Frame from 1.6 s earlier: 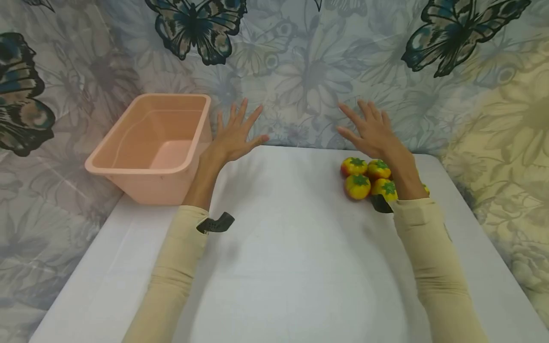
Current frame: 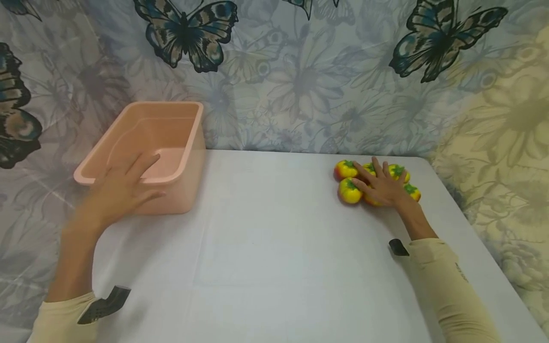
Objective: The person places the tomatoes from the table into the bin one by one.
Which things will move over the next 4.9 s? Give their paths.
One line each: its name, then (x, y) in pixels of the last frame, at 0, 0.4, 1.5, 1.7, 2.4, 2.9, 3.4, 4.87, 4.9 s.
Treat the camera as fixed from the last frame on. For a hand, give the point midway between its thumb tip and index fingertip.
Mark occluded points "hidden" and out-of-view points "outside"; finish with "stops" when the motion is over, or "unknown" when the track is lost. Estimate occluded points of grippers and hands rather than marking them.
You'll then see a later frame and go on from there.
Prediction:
peach plastic bin: (148, 154) (147, 155) (159, 164) (165, 164) (206, 161) (232, 161) (253, 161) (267, 155) (266, 156)
left hand: (166, 175) (147, 190) (173, 201) (180, 202) (214, 200) (242, 200) (265, 198) (276, 186) (276, 186)

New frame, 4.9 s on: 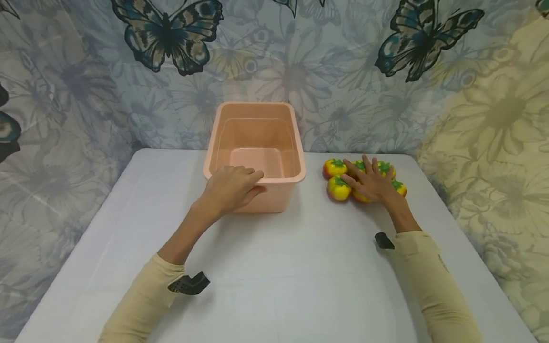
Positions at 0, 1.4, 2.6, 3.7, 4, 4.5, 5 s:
left hand: (266, 186) (246, 172) (234, 164) stops
right hand: (353, 167) (356, 164) (389, 133) (383, 139) (387, 143) (399, 172) (403, 190)

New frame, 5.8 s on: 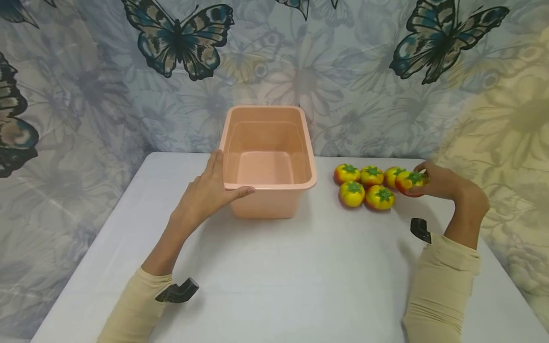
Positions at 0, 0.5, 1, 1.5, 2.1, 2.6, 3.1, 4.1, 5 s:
red and yellow tomato: (411, 183) (375, 150) (322, 145) (299, 150) (280, 177) stops
right hand: (419, 182) (382, 150) (330, 139) (304, 149) (293, 154) (298, 151) (312, 149) (358, 155) (382, 172)

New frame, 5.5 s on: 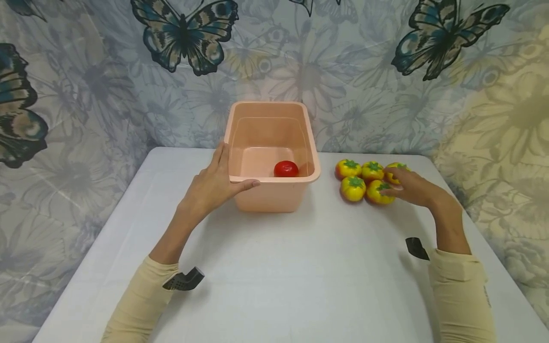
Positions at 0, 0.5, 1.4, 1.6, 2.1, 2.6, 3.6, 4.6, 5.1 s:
red and yellow tomato: (380, 192) (381, 192) (380, 187) (374, 180) (360, 163) (336, 153) (274, 166) hidden hidden
right hand: (391, 183) (389, 191) (388, 185) (384, 180) (372, 165) (347, 153) (286, 157) (312, 146) (338, 141)

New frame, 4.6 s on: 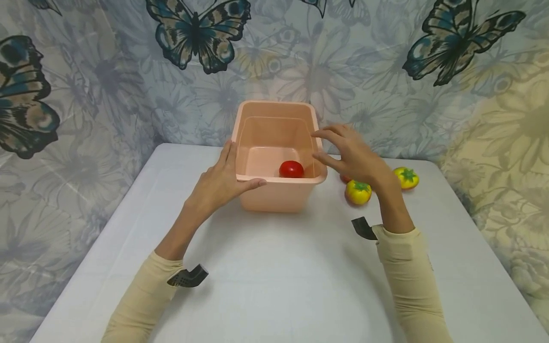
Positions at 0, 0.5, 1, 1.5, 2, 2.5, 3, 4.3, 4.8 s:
red and yellow tomato: (358, 192) (358, 192) (358, 192) (358, 193) (357, 195) (357, 172) (354, 140) (263, 169) (263, 169)
right hand: (321, 148) (347, 143) (362, 171) (372, 194) (370, 200) (363, 170) (359, 141) (305, 153) (330, 140)

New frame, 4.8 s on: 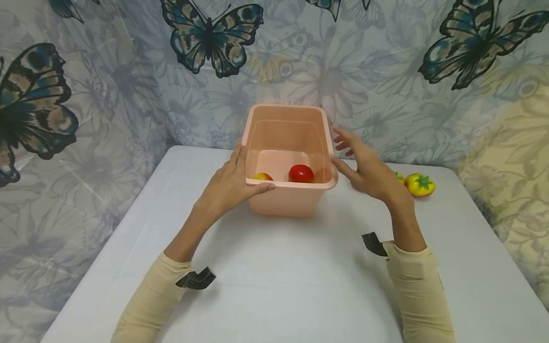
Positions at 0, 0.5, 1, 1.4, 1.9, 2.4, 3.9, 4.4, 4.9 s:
red and yellow tomato: (419, 185) (419, 185) (419, 185) (419, 185) (419, 185) (418, 185) (422, 158) (406, 143) (360, 137)
right hand: (342, 145) (380, 137) (411, 134) (422, 138) (431, 151) (429, 171) (434, 153) (421, 137) (369, 134)

